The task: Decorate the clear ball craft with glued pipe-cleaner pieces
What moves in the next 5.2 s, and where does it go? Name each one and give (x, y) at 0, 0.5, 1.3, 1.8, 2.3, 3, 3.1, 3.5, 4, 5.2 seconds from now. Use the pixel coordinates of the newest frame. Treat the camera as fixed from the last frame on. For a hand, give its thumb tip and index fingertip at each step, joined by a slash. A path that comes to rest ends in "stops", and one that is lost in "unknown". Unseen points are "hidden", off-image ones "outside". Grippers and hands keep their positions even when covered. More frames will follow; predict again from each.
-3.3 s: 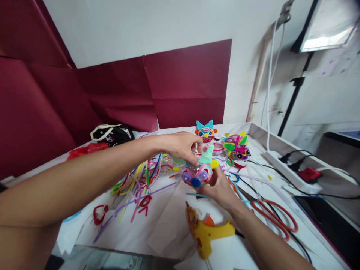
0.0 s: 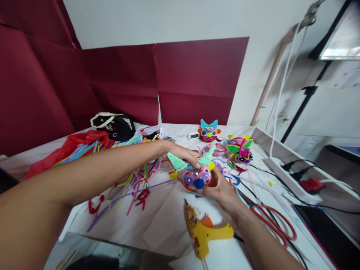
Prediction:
clear ball craft with mint green ears: (195, 174) (197, 171) (211, 161) (212, 159) (203, 164) (200, 168) stops
right hand: (197, 190)/(200, 165) (199, 185)/(202, 163) (213, 172)/(216, 156) (216, 169)/(217, 155) (206, 174)/(209, 158) (204, 179)/(207, 163) (202, 181)/(208, 167) (204, 181)/(206, 164) (204, 182)/(206, 162) (202, 182)/(205, 161)

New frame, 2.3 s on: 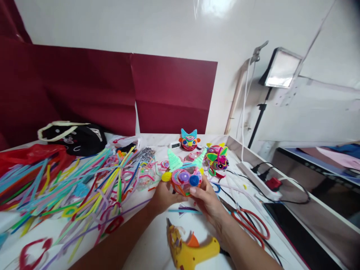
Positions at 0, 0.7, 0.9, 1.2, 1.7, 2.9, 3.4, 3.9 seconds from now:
clear ball craft with mint green ears: (186, 178) (184, 183) (183, 184) (183, 185) (184, 184) (183, 185) (180, 181) (174, 173)
right hand: (190, 189)/(192, 170) (188, 195)/(190, 176) (187, 198)/(191, 180) (189, 198)/(189, 177) (188, 199)/(190, 176) (187, 199)/(189, 174) (186, 201)/(186, 174) (189, 187)/(192, 177)

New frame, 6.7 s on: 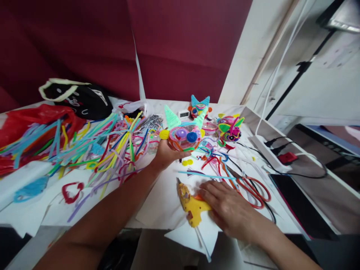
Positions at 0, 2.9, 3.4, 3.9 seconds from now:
clear ball craft with mint green ears: (184, 137) (182, 155) stops
yellow hot glue gun: (193, 205) hidden (236, 165) hidden
left hand: (192, 157)/(185, 138) (179, 176)/(181, 140) stops

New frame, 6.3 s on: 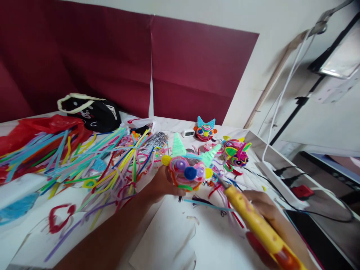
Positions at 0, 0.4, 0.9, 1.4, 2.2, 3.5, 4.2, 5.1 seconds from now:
clear ball craft with mint green ears: (186, 170) (178, 161) (183, 168) (185, 173) (185, 175) (190, 176) stops
yellow hot glue gun: (256, 222) (206, 245) (200, 246) stops
left hand: (187, 197)/(189, 169) (183, 184)/(180, 157) (190, 191)/(179, 160) (193, 191)/(183, 154) (189, 189)/(181, 161) (195, 195)/(185, 164) stops
right hand: (249, 230)/(245, 213) (219, 252)/(206, 239) (213, 202)/(206, 175) (193, 184)/(198, 160) (192, 185)/(195, 162) (195, 191)/(198, 164) (195, 187)/(198, 163) (195, 188)/(198, 165)

